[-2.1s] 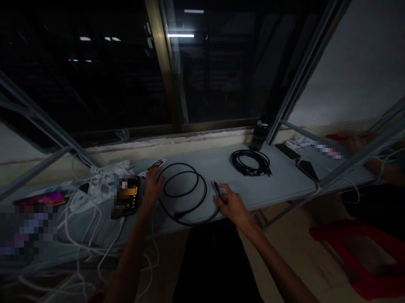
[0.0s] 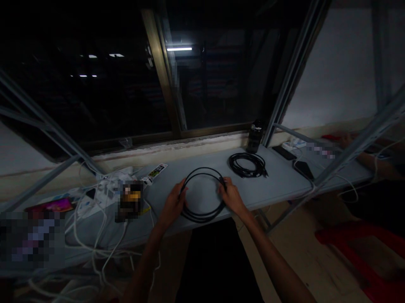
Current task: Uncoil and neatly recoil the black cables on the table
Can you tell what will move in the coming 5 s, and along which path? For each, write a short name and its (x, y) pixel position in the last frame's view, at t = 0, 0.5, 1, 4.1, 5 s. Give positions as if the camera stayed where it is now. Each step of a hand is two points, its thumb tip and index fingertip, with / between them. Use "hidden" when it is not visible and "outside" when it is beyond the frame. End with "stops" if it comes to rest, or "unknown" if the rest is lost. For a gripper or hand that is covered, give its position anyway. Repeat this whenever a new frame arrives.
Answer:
black cable: (203, 195) (207, 202) (213, 221) (246, 228) (221, 240)
left hand: (186, 189)/(186, 180) (183, 244)/(179, 239) unknown
right hand: (220, 184)/(220, 183) (229, 201)/(226, 202) (239, 226)/(232, 223) (283, 231)/(282, 249) (253, 236)/(259, 260)

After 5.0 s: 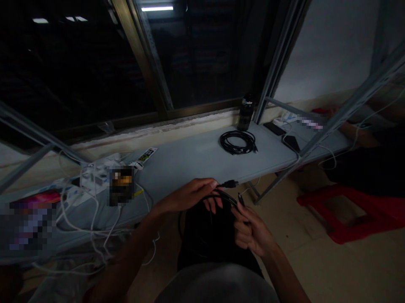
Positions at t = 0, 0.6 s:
left hand: (224, 186)/(221, 198) (221, 199)/(220, 207)
right hand: (238, 204)/(244, 223) (230, 199)/(227, 199)

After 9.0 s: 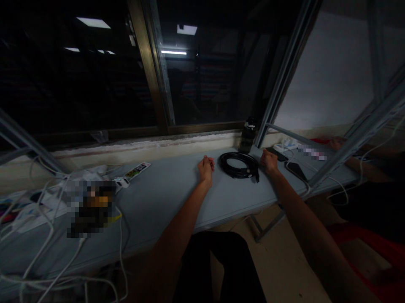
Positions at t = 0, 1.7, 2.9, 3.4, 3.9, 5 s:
black cable: (239, 164) (239, 164) (239, 164) (236, 163) (237, 165) (235, 152)
left hand: (206, 153)/(213, 161) (207, 153)/(213, 161) (209, 153)/(216, 162) (211, 152)/(217, 162) (227, 158)/(224, 164) (204, 134)/(209, 132)

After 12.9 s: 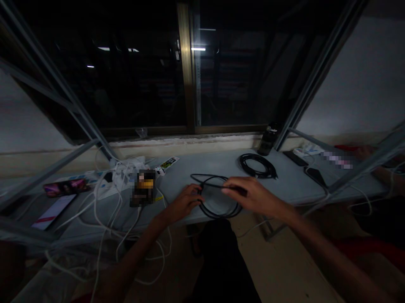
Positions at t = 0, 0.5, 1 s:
left hand: (199, 202)/(205, 204) (190, 193)/(197, 191) (201, 188)/(198, 187)
right hand: (224, 193)/(224, 193) (218, 216)/(222, 208) (218, 220)/(222, 210)

